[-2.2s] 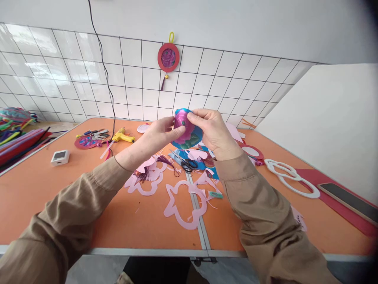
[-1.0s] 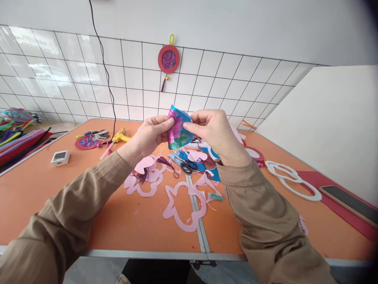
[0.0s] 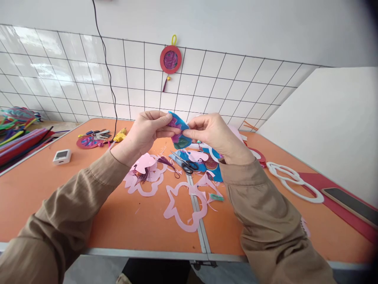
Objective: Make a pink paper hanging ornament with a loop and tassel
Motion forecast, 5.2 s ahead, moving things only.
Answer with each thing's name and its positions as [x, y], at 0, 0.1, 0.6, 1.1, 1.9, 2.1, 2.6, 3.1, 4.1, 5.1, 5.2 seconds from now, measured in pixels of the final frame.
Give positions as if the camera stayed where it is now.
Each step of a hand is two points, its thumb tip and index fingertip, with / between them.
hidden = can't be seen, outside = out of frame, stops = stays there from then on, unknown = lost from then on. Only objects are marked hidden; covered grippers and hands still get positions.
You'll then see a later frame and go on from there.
blue and magenta floral fabric piece: [179, 131] [178, 128] [171, 118] [181, 117] [178, 126] [178, 127] [178, 128] [174, 126] [173, 127] [180, 134] [179, 136]
left hand: [177, 114]/[173, 122] [178, 112]/[175, 121] [182, 141]/[187, 139] [185, 140]/[183, 137] [178, 122]/[173, 127] [186, 133]/[178, 131] [180, 127]/[175, 132] [172, 123]/[174, 124] [184, 128]/[177, 129] [182, 127]/[177, 125] [185, 139]/[179, 122]
right hand: [178, 133]/[189, 138] [178, 130]/[185, 132] [180, 119]/[179, 112] [185, 115]/[187, 110] [182, 127]/[180, 115] [185, 126]/[181, 116] [184, 127]/[180, 116] [181, 119]/[183, 125] [174, 124]/[190, 134] [173, 131]/[190, 138] [173, 137]/[188, 143]

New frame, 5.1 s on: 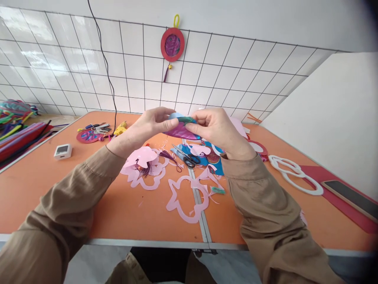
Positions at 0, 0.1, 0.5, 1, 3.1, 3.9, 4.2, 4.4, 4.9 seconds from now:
blue and magenta floral fabric piece: [182, 128] [182, 131] [174, 144] [173, 129] [163, 176] [168, 183] [169, 186] [169, 189] [166, 186]
left hand: [185, 121]/[180, 119] [188, 133]/[181, 115] [182, 143]/[170, 144] [188, 127]/[179, 129] [176, 169]/[164, 175] [180, 181]/[178, 180] [181, 185]/[178, 181] [184, 183]/[173, 186] [179, 178]/[176, 178]
right hand: [176, 126]/[193, 133] [175, 132]/[191, 137] [175, 138]/[184, 143] [173, 127]/[184, 128] [195, 160]/[187, 150] [175, 180]/[178, 154] [179, 179]/[177, 158] stops

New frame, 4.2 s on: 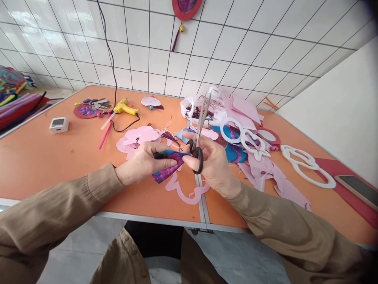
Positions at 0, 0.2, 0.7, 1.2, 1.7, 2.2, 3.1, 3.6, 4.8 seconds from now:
blue and magenta floral fabric piece: [169, 166] [169, 168] [166, 165] [158, 156] [159, 160] [158, 160] [157, 158] [156, 157] [155, 153]
black-handled scissors: [197, 142] [198, 142] [195, 141] [199, 152] [199, 159] stops
left hand: [183, 166]/[179, 162] [186, 163]/[174, 166] [180, 158]/[177, 159] [172, 148]/[162, 152] [176, 154]/[165, 158] [175, 153]/[164, 157] [172, 151]/[164, 155] [171, 153]/[165, 153] [168, 154]/[162, 148]
right hand: [180, 160]/[180, 137] [180, 157]/[182, 137] [179, 157]/[179, 137] [201, 163]/[182, 157] [196, 174]/[180, 161] [194, 174]/[182, 164] [193, 173]/[186, 168] [194, 175]/[189, 169] [195, 175]/[190, 170]

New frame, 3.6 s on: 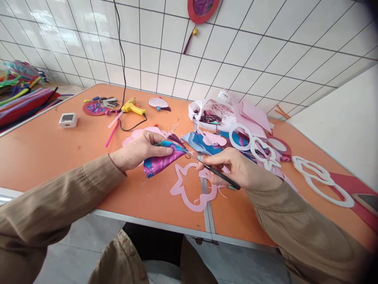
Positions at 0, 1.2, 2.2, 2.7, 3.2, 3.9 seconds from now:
blue and magenta floral fabric piece: [163, 159] [162, 154] [164, 151] stops
left hand: [179, 156]/[172, 155] [176, 157]/[169, 150] [172, 148]/[164, 144] [175, 152]/[168, 147] [174, 152]/[169, 147] [174, 153]/[173, 141]

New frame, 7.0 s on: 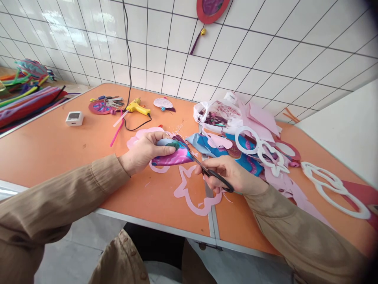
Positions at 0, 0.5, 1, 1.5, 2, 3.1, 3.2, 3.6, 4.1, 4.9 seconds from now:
blue and magenta floral fabric piece: [172, 153] [173, 153] [173, 153] [175, 154] [181, 160] [173, 156] [173, 158] [174, 159] [175, 160] [174, 156]
black-handled scissors: [203, 167] [203, 167] [203, 166] [211, 146] [209, 148] [211, 168] [209, 167] [207, 167] [205, 169] [203, 167]
right hand: [197, 185]/[198, 177] [199, 184]/[197, 177] [200, 184]/[197, 175] [198, 156]/[202, 148] [200, 162]/[201, 149] [218, 185]/[195, 174] [215, 184]/[193, 173] [212, 183]/[194, 173] [205, 183]/[191, 174] [202, 179]/[189, 171]

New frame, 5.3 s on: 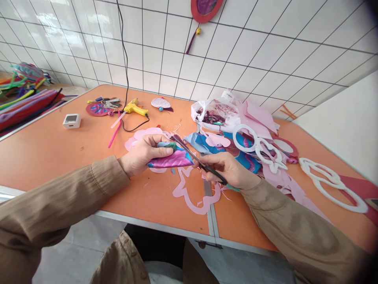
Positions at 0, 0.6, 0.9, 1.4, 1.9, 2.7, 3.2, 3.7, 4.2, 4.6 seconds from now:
blue and magenta floral fabric piece: [171, 156] [162, 139] [162, 136] [164, 143] [155, 147] [151, 128] [154, 131] [154, 131] [155, 133] [155, 129]
black-handled scissors: [200, 163] [209, 146] [208, 143] [210, 142] [216, 141] hidden hidden [216, 144] stops
pink paper outline frame with pointed tips: [197, 189] [197, 189] [197, 189] [197, 189] [197, 189] [197, 189] [197, 189] [197, 189] [179, 180] [195, 177]
left hand: [180, 151]/[169, 151] [168, 134]/[156, 136] [167, 126]/[151, 134] [169, 138]/[160, 138] [162, 145]/[155, 143] [154, 122]/[147, 121] [159, 124]/[146, 127] [159, 123]/[143, 128] [159, 126]/[148, 128] [158, 122]/[145, 126]
right hand: [199, 175]/[189, 169] [210, 152]/[208, 145] [215, 148]/[210, 147] [214, 144]/[207, 141] [216, 142]/[213, 135] [197, 148]/[193, 148] [191, 141]/[194, 147] [213, 122]/[210, 115] [184, 162]/[186, 167] [181, 144]/[174, 145]

